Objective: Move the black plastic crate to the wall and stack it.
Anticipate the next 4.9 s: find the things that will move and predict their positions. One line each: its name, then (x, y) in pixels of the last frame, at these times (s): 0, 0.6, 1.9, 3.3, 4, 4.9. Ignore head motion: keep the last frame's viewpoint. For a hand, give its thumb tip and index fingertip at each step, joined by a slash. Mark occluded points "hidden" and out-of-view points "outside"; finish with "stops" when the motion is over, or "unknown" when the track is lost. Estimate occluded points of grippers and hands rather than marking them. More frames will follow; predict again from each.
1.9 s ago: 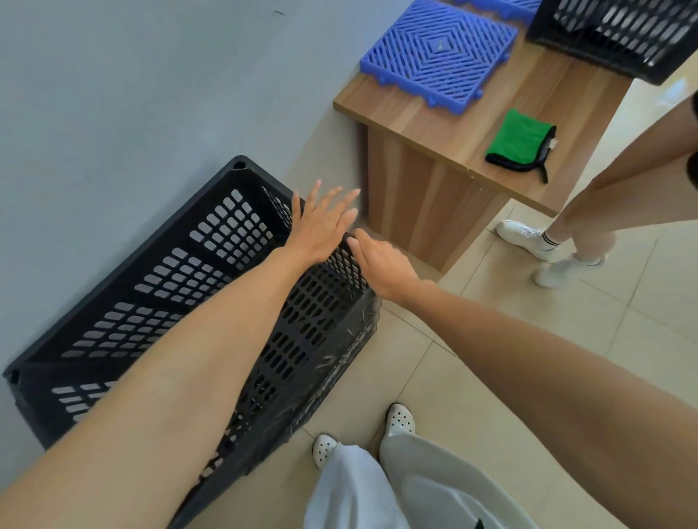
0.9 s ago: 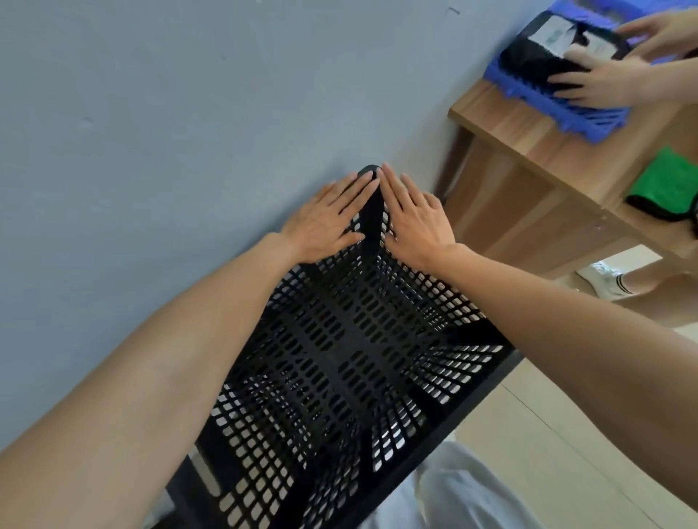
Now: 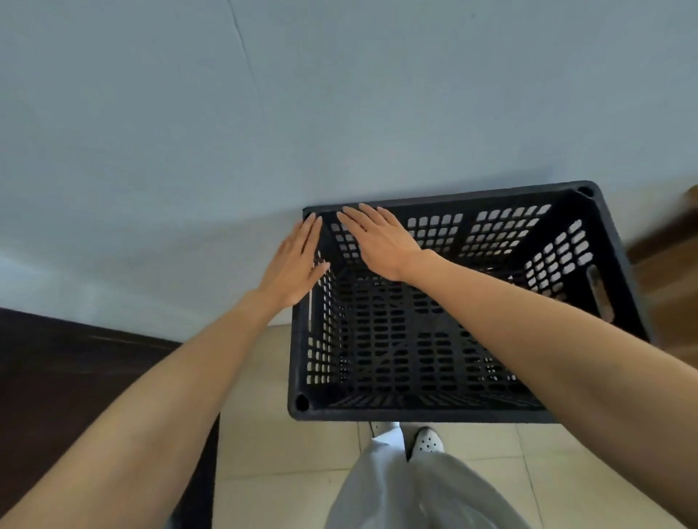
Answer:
left hand: (327, 260)/(315, 218) (319, 259)/(307, 222) (304, 370)/(305, 360) (415, 410)/(408, 364) outside unknown
right hand: (364, 244)/(343, 208) (363, 246)/(330, 208) (295, 357)/(288, 337) (450, 399)/(463, 355) outside unknown

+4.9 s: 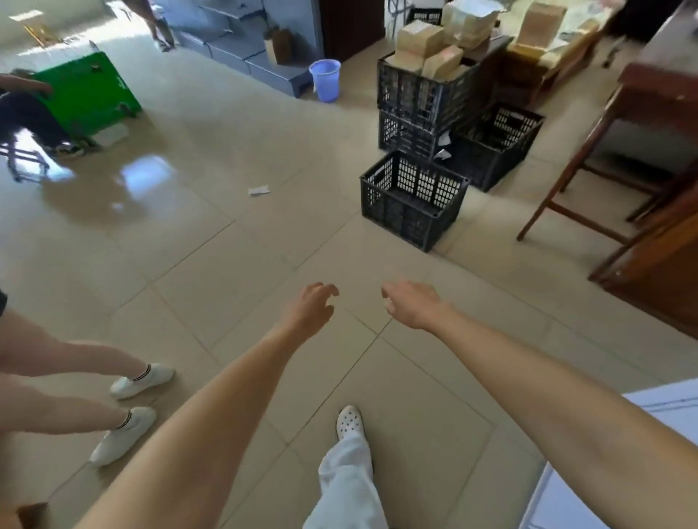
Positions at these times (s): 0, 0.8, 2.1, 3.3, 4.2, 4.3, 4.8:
black plastic crate: (414, 200) (414, 200) (411, 195) (401, 175) (391, 229) (396, 250) (404, 366)
left hand: (328, 303)/(337, 291) (443, 146)/(443, 146) (412, 173)/(395, 175) (385, 140)/(371, 152) (405, 190)/(408, 215) (419, 218)/(426, 245) (465, 390)/(487, 429)
right hand: (388, 298)/(387, 293) (486, 142)/(485, 146) (440, 154)/(441, 155) (423, 106)/(427, 111) (367, 127)/(368, 132) (363, 145)/(363, 151) (330, 272)/(325, 277)

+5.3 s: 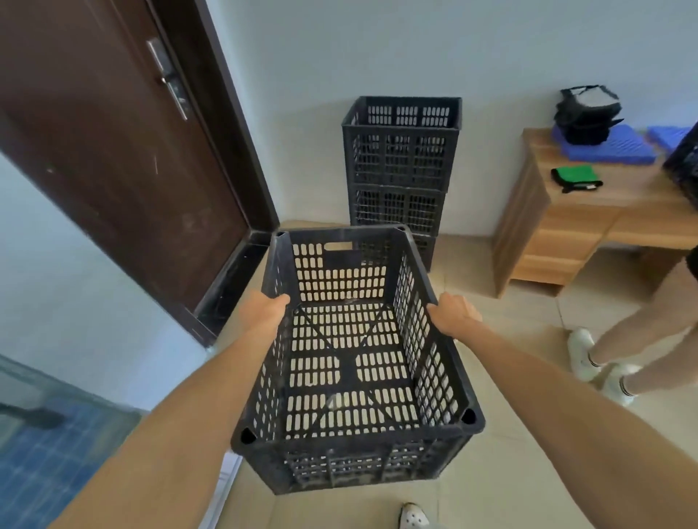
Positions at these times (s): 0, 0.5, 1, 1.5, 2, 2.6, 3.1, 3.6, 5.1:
black plastic crate: (351, 362) (297, 244) (254, 164) (249, 93) (273, 63) (337, 57) (368, 60) (384, 59) (381, 47)
left hand: (287, 293)/(273, 303) (245, 207)/(231, 206) (212, 128)/(206, 126) (211, 56)/(205, 52) (252, 19)/(252, 12) (345, 12)/(347, 6) (390, 16)/(394, 10) (414, 20)/(419, 17) (397, 37)/(399, 52)
right hand: (434, 304)/(439, 312) (354, 219)/(364, 225) (303, 152)/(311, 158) (296, 76)/(301, 80) (317, 47)/(319, 53) (369, 53)/(369, 59) (395, 52)/(392, 60) (401, 44)/(395, 52) (411, 37)/(408, 48)

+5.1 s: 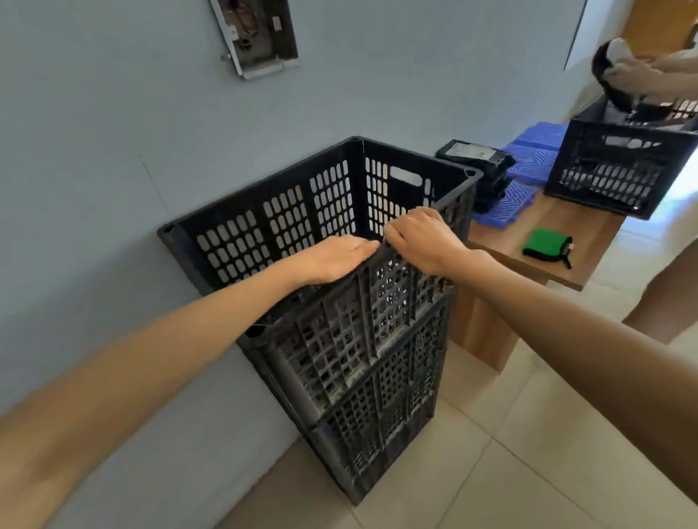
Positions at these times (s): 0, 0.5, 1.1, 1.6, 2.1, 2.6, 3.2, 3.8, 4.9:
black plastic crate: (327, 267) (348, 255) (384, 248) (380, 241) (384, 242) (361, 248) (343, 257) (351, 256) (330, 273)
left hand: (379, 240)/(379, 257) (388, 237)/(392, 242) (307, 266)/(296, 302) (269, 302)/(261, 314) (262, 293)/(264, 324) (202, 266)/(169, 241) (207, 254)/(181, 223) (246, 234)/(227, 193) (384, 177)/(381, 142)
right hand: (393, 225)/(405, 245) (380, 217)/(408, 234) (339, 262)/(356, 270) (295, 322)/(291, 304) (284, 320)/(286, 304) (227, 262)/(208, 231) (228, 248)/(198, 225) (268, 223)/(240, 190) (397, 165)/(392, 154)

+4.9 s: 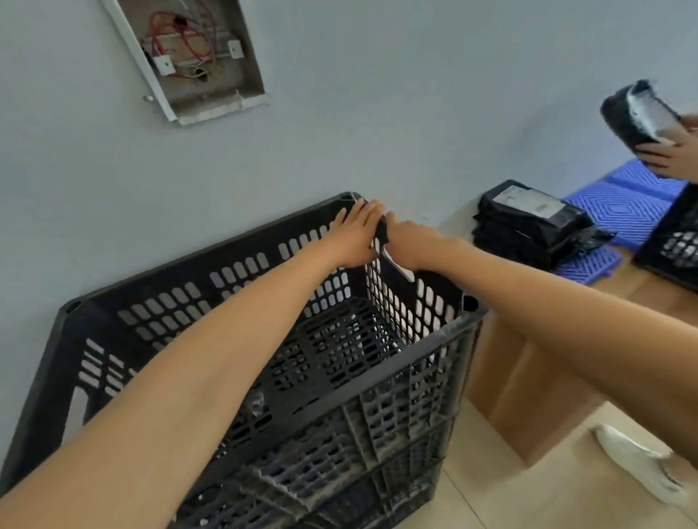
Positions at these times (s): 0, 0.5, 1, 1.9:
black plastic crate: (273, 376) (273, 375) (279, 396) (283, 432)
left hand: (375, 251)/(379, 202) (368, 250)/(379, 202) (403, 306)/(408, 299) (344, 394)/(331, 347)
right hand: (392, 240)/(393, 220) (392, 241)/(393, 225) (401, 296)/(399, 275) (363, 364)/(358, 366)

